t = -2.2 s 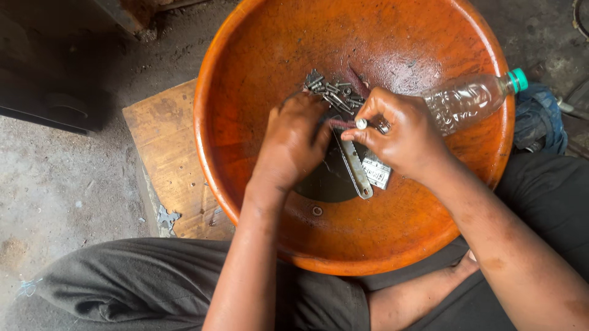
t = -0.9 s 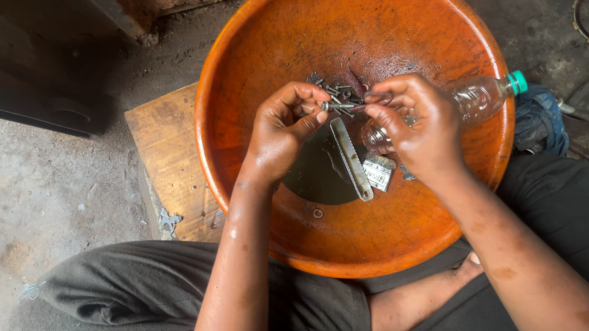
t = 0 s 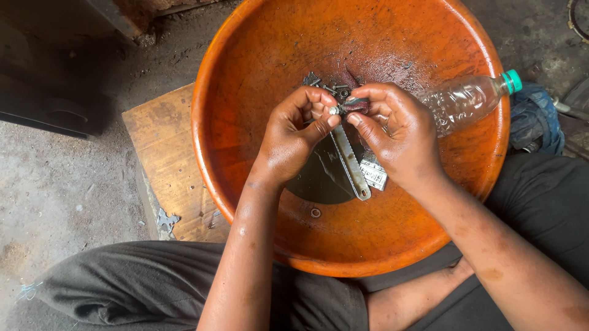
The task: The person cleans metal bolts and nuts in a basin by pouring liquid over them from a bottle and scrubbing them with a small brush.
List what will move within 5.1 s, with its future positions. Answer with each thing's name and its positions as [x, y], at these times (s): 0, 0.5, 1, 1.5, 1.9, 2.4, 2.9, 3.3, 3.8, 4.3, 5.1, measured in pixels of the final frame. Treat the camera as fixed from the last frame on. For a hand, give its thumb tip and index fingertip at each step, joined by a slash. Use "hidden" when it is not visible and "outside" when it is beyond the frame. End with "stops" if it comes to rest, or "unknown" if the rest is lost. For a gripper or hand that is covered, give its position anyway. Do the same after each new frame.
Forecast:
silver metal bolt: [338, 110] [337, 118] [345, 124] [336, 121] [329, 120] [335, 119] hidden hidden hidden hidden [349, 106]
small maroon scouring pad: [356, 106] [358, 108] [363, 122] [379, 101] [339, 118] [346, 119] hidden hidden hidden hidden [344, 98]
left hand: [338, 119]/[334, 107] [330, 109]/[325, 129] [335, 104]/[331, 144] [333, 105]/[325, 144] [319, 103]/[326, 136] [329, 102]/[326, 137] [333, 106]/[335, 120] [317, 101]/[324, 119] [318, 101]/[333, 114] [319, 101]/[333, 122] [339, 100]/[344, 114]
right hand: [352, 119]/[355, 94] [369, 100]/[363, 107] [359, 103]/[358, 123] [362, 102]/[375, 97] [336, 127]/[334, 108] [344, 125]/[352, 118] [346, 137]/[335, 107] [346, 135]/[329, 102] [340, 124]/[328, 94] [346, 123]/[335, 92] [354, 118]/[339, 96]

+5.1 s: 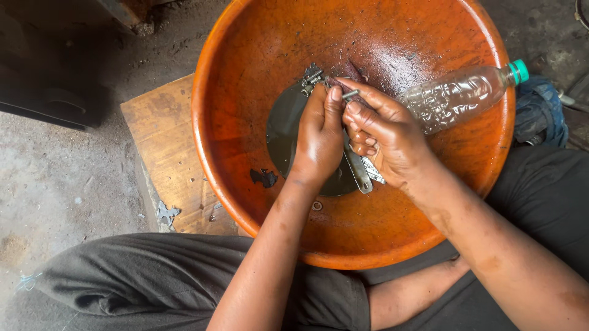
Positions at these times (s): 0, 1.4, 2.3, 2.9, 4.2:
silver metal bolt: [348, 96] [349, 91] [345, 89] [355, 95] [333, 88]
small maroon scouring pad: [342, 87] [345, 86] [342, 81] [352, 91] [356, 90]
left hand: [338, 89]/[343, 104] [339, 93]/[333, 101] [341, 103]/[344, 100] [351, 106]/[339, 110] [335, 101]/[322, 108]
right hand: [353, 107]/[337, 85] [351, 103]/[344, 83] [342, 102]/[333, 92] [350, 114]/[342, 104] [354, 91]/[356, 93]

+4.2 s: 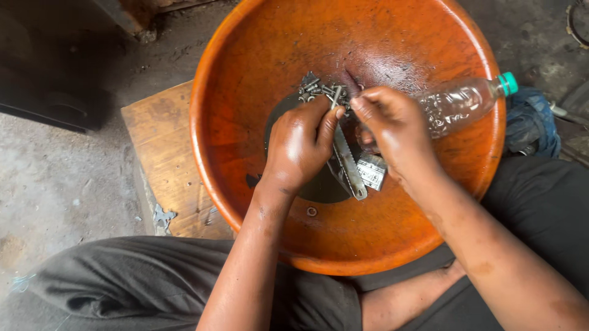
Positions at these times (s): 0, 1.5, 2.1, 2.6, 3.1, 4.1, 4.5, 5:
clear plastic bottle with teal cap: [445, 108] [445, 108] [445, 108] [445, 108] [445, 108] [445, 108] [445, 108] [396, 90]
silver metal bolt: [337, 97] hidden hidden hidden hidden [298, 73] [275, 75] [319, 107]
small maroon scouring pad: [359, 99] [485, 42] [358, 86] [323, 90] [347, 99] hidden hidden hidden
left hand: [338, 110]/[325, 116] [313, 113]/[301, 123] [327, 102]/[332, 129] [331, 101]/[334, 126] [321, 95]/[330, 123] [287, 78]/[301, 113] [263, 76]/[280, 108] [313, 109]/[318, 134]
right hand: [357, 100]/[359, 102] [460, 51]/[480, 58] [380, 84]/[387, 67] [353, 116]/[330, 89] [353, 101]/[342, 78] [450, 99]/[433, 83] [414, 152]/[395, 98] [399, 90]/[374, 99]

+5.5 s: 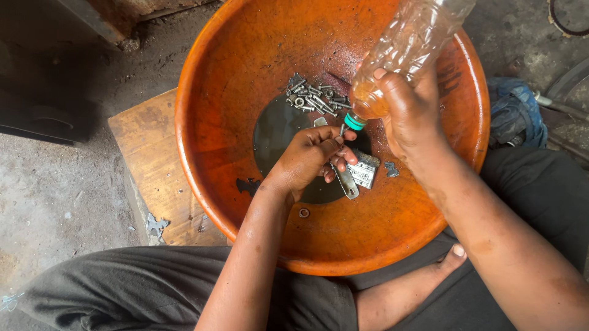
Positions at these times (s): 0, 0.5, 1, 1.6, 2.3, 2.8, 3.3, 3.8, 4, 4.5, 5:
clear plastic bottle with teal cap: [410, 46] [407, 48] [410, 48] [414, 48] [417, 45] [407, 44] [403, 47] [399, 55] [396, 55] [396, 54] [371, 91]
silver metal bolt: [341, 131] [342, 134] [348, 136] [346, 126] [344, 127] [326, 125] [342, 133] [337, 140] [336, 141] [337, 142] hidden
left hand: [341, 139]/[354, 139] [335, 143]/[356, 138] [339, 139]/[352, 131] [343, 133]/[353, 119] [344, 132]/[351, 124] [315, 114]/[335, 123] [334, 116]/[340, 135] [337, 116]/[339, 139] [335, 115]/[340, 139] [337, 118]/[336, 144] [303, 110]/[310, 116]
right hand: [381, 77]/[392, 42] [384, 78]/[408, 35] [388, 75]/[407, 36] [398, 73]/[424, 35] [400, 62]/[420, 30] [393, 59]/[404, 33] [388, 63]/[402, 36] [385, 71]/[394, 38] [382, 72]/[393, 43] [382, 70]/[395, 40] [361, 109]/[378, 65]

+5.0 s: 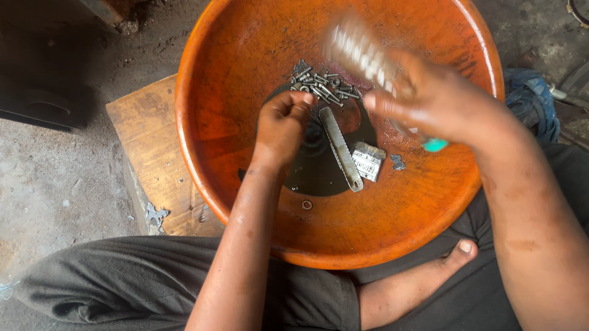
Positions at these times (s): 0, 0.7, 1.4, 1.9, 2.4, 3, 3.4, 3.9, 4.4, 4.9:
clear plastic bottle with teal cap: [382, 78] [426, 131] [420, 135] [430, 132] stops
silver metal bolt: hidden hidden [322, 136] [322, 118] [340, 129] outside hidden hidden hidden hidden
left hand: [308, 98]/[316, 105] [294, 128]/[295, 136] [303, 125]/[306, 131] [311, 112]/[322, 106] [284, 85]/[295, 80] [291, 94]/[291, 91] [292, 92]/[295, 91] [302, 94]/[302, 91] [291, 104]/[291, 99] [304, 110]/[316, 86]
right hand: [370, 97]/[389, 51] [413, 156]/[419, 90] [400, 128]/[406, 80] [343, 138]/[340, 94] [359, 136]/[355, 125] [465, 112]/[457, 101] [435, 72]/[432, 53] [385, 37]/[384, 18] [385, 80]/[385, 54] [422, 319]/[415, 294]

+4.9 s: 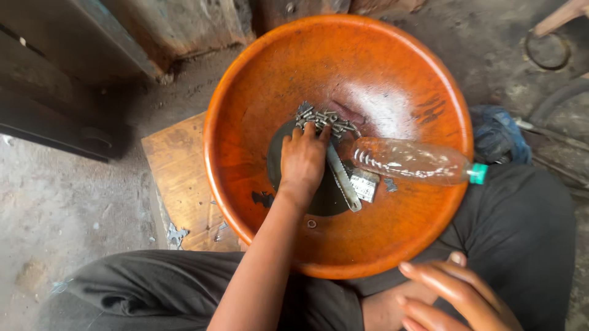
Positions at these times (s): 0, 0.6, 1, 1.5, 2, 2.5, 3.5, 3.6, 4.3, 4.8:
clear plastic bottle with teal cap: [414, 161] [414, 161] [414, 161] [388, 172] [372, 169] [378, 165] [416, 163] [416, 160] [387, 133] [368, 121]
silver metal bolt: hidden hidden hidden hidden hidden hidden hidden hidden [286, 127] [278, 149]
left hand: [317, 143]/[327, 124] [311, 122]/[313, 109] [318, 119]/[317, 106] [224, 137]/[220, 140] [310, 133]/[301, 134] [328, 131]/[326, 124] [322, 142]/[322, 128] [320, 138]/[321, 125] [292, 120]/[291, 133] [276, 153]/[274, 153]
right hand: [416, 321]/[409, 295] [491, 325]/[493, 309] [448, 225]/[446, 205] [402, 196]/[373, 159] [379, 186]/[363, 149] [379, 187]/[358, 145] [383, 176]/[352, 142] [384, 174]/[354, 143] [375, 138]/[352, 101] [364, 179]/[352, 170]

